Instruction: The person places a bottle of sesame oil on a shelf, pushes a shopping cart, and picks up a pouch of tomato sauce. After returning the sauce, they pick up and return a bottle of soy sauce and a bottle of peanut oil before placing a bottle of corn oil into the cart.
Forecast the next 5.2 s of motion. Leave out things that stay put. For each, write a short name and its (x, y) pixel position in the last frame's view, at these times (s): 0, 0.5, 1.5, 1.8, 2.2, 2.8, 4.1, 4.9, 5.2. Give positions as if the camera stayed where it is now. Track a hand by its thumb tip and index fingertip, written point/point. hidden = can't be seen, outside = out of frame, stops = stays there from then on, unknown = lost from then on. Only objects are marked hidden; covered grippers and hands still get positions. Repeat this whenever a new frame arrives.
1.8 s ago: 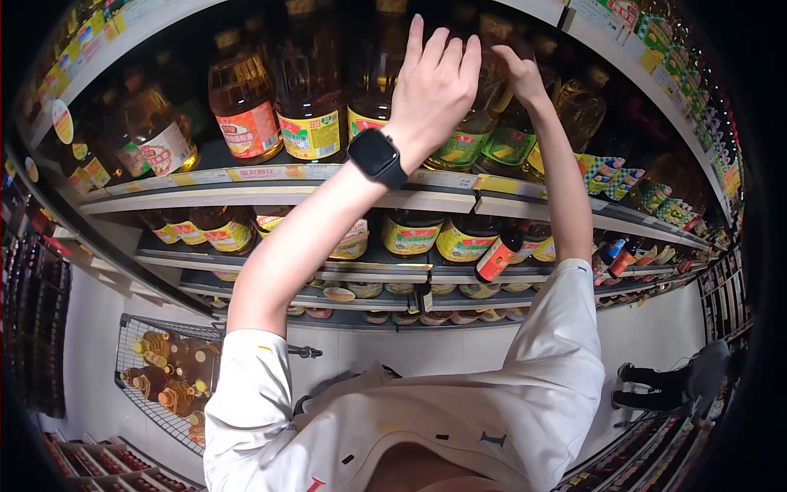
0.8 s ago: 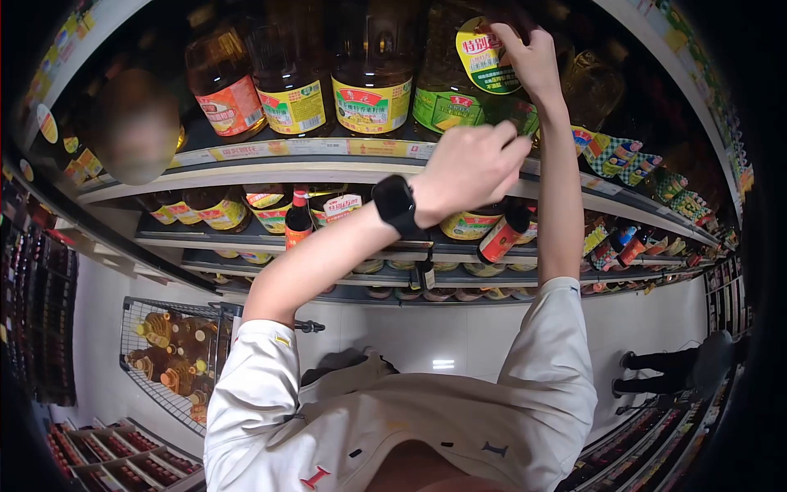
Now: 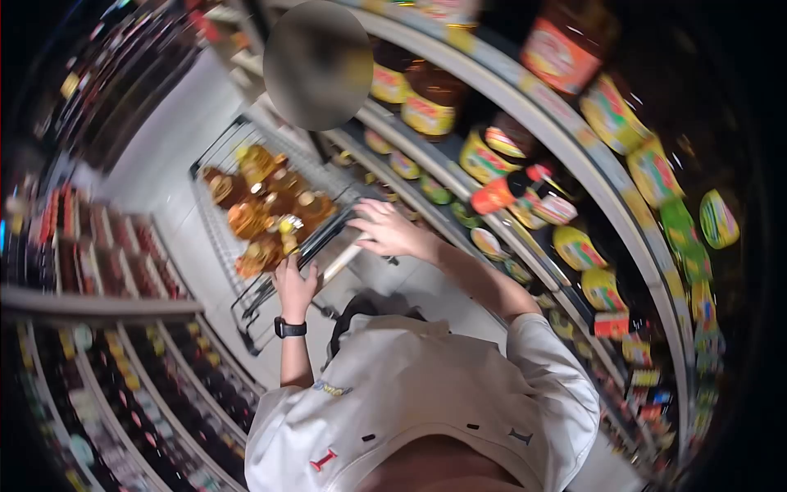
wire shopping cart: (271, 221) (219, 222) (246, 202) (270, 222) (289, 256) (320, 348) (499, 448) (551, 482) (567, 487)
left hand: (310, 263)/(297, 258) (267, 302)/(261, 307) (288, 304)/(281, 316) (279, 304)/(273, 318) (286, 320)/(283, 335) (325, 376)/(322, 384) (465, 457)/(455, 460) (514, 484)/(505, 487) (533, 490)/outside
right hand: (360, 239)/(358, 223) (336, 251)/(364, 246) (344, 242)/(365, 239) (339, 241)/(358, 237) (351, 256)/(368, 251) (398, 316)/(414, 307) (524, 397)/(531, 384) (566, 436)/(569, 423) (578, 444)/(583, 432)

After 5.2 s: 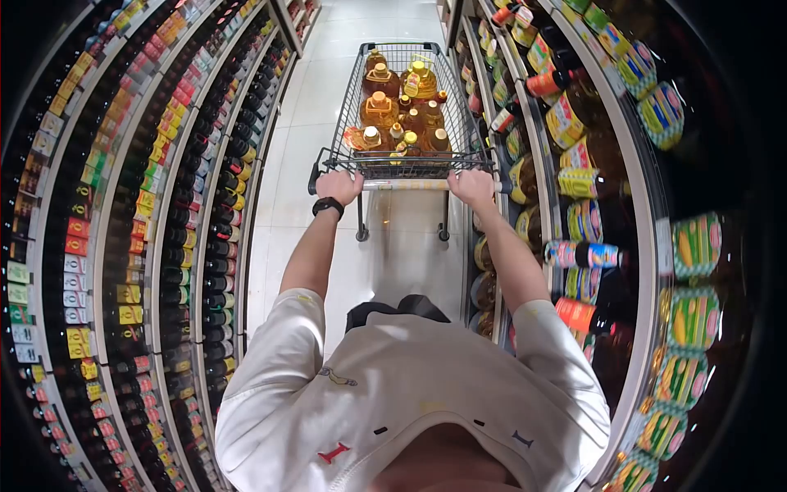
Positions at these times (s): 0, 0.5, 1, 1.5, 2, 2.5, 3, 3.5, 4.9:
wire shopping cart: (401, 121) (398, 199) (365, 314) (347, 404) (335, 452) (333, 491) outside outside outside
left hand: (358, 172)/(345, 185) (354, 257)/(340, 265) (304, 346)/(295, 344) (286, 415)/(280, 408) (289, 456)/(282, 447) (288, 486)/(283, 477) outside outside outside
right hand: (451, 173)/(465, 183) (454, 254)/(468, 261) (406, 369)/(425, 369) (377, 447)/(397, 445) (370, 484)/(388, 482) outside outside outside outside

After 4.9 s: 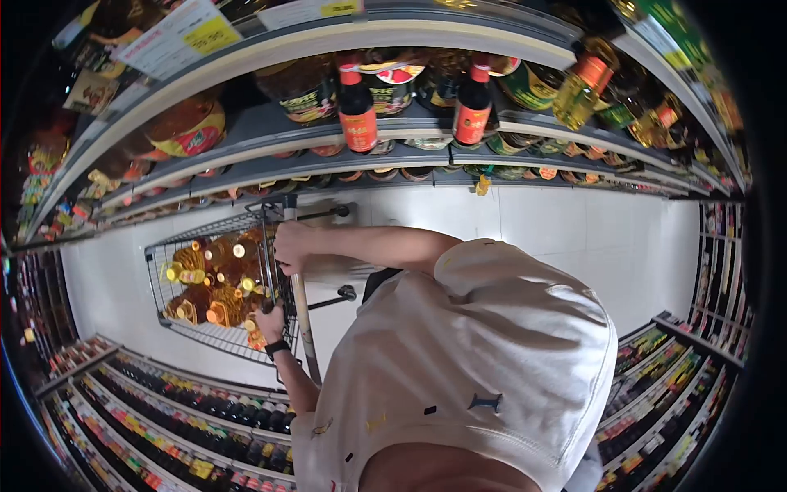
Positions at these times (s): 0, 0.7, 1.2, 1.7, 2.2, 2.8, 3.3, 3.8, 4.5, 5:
wire shopping cart: (224, 285) (282, 287) (334, 281) (399, 290) (477, 246) (541, 253) (583, 252) (600, 227) (643, 250) (673, 239)
left hand: (280, 301)/(275, 303) (323, 305)/(315, 305) (360, 304)/(350, 307) (406, 297)/(392, 300) (447, 291)/(438, 293) (497, 285)/(487, 290) (533, 278)/(526, 280) (552, 273)/(542, 278) (598, 274)/(587, 279) (625, 293)/(614, 296)
right hand: (288, 267)/(294, 255) (347, 272)/(353, 258) (402, 270)/(406, 257) (455, 257)/(456, 244) (509, 247)/(506, 237) (552, 243)/(547, 231) (578, 241)/(573, 230) (605, 238)/(601, 230) (637, 241)/(632, 235) (652, 242)/(649, 238)

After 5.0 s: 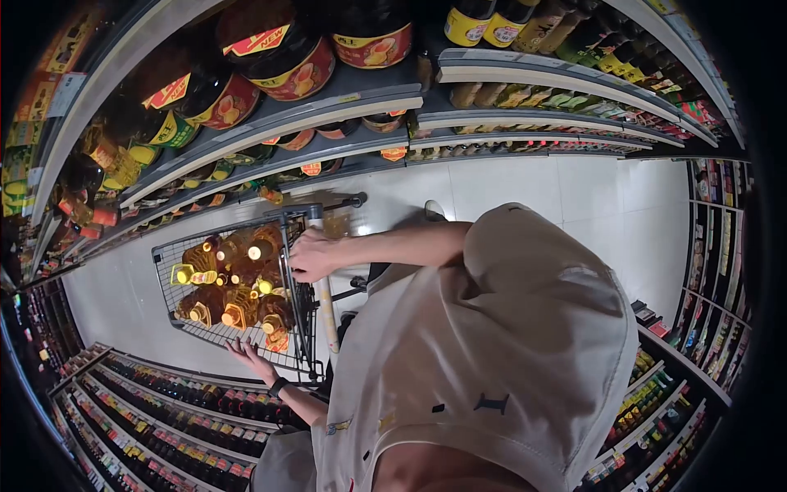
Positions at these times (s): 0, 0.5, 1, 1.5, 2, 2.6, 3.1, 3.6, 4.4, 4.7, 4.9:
wire shopping cart: (243, 289) (276, 285) (299, 288) (290, 280) (284, 290) (298, 287) stops
amber oil bottle with red label: (188, 307) (188, 307) (188, 307) (215, 292) (183, 307) (211, 336) (401, 166) (451, 85) hidden hidden hidden
left hand: (245, 341)/(226, 340) (213, 322)/(200, 336) (224, 307)/(208, 314) (214, 310)/(211, 321) (171, 327)/(171, 336) (154, 364)/(139, 370) (366, 239)/(319, 184) (498, 255)/(373, 162) unknown
right hand: (301, 276)/(308, 265) (370, 270)/(377, 260) (417, 264)/(427, 263) (413, 260)/(421, 261) (403, 267)/(411, 261) (279, 334)/(206, 262) (468, 234)/(377, 152) (459, 273)/(500, 94) unknown

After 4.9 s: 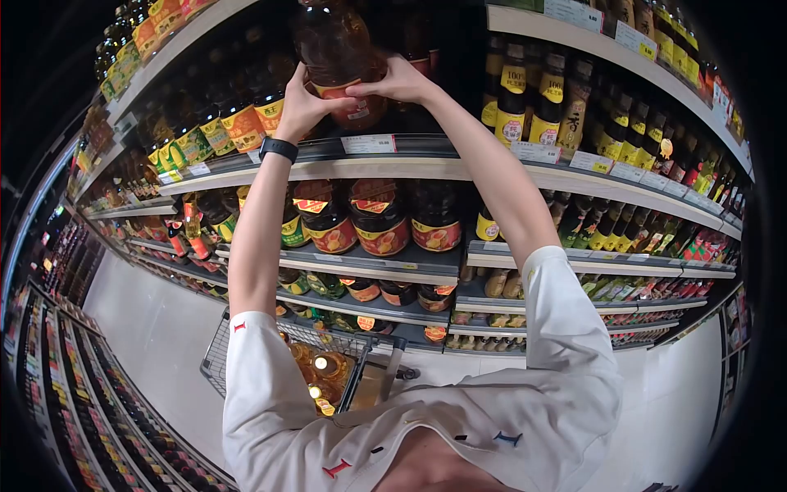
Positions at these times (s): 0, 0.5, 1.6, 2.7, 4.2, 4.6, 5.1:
wire shopping cart: (320, 369) (320, 369) (299, 371) (240, 360) (155, 300) (145, 294) (134, 286)
amber oil bottle with red label: (341, 64) (333, 83) hidden (384, 91) hidden hidden hidden
left hand: (355, 102)/(331, 63) (354, 107)/(302, 82) (262, 436)/(265, 442) (221, 400)/(227, 406) (146, 334)/(149, 340) (137, 323)/(141, 328) (127, 313)/(130, 317)
right hand: (350, 95)/(350, 60) (344, 98)/(372, 87) (380, 361)/(389, 357) (324, 336)/(326, 334) (176, 283)/(176, 283) (163, 276)/(164, 275) (148, 269)/(148, 268)

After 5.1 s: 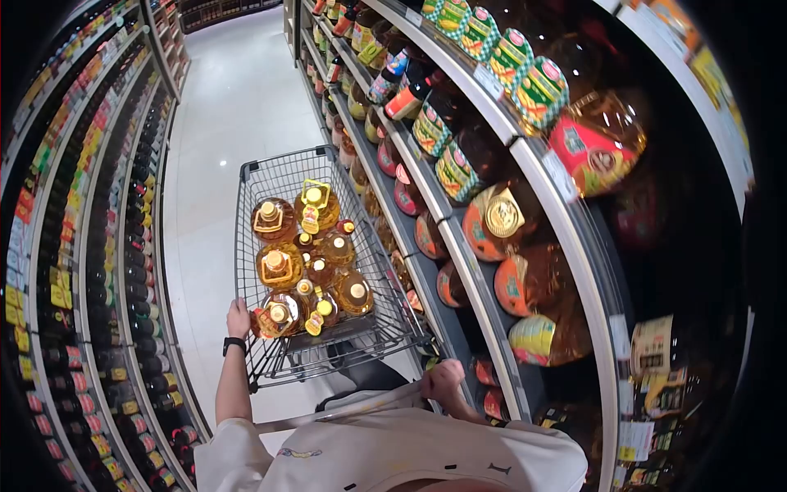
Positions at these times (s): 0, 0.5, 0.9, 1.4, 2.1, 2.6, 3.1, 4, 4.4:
wire shopping cart: (314, 273) (286, 177) (269, 129) (261, 91) (263, 59) (258, 49) (255, 39) (252, 26) (252, 24)
left hand: (240, 296)/(243, 304) (223, 212)/(223, 223) (219, 159)/(220, 172) (219, 115)/(218, 126) (219, 84)/(220, 93) (223, 68)/(223, 76) (225, 56)/(224, 63) (224, 41)/(223, 47) (223, 39)/(222, 44)
right hand: (428, 374)/(432, 378) (384, 251)/(387, 251) (349, 167)/(353, 168) (318, 107)/(322, 109) (298, 62)/(300, 62) (279, 55)/(286, 59) (275, 41)/(279, 44) (266, 25)/(268, 26) (261, 21)/(263, 22)

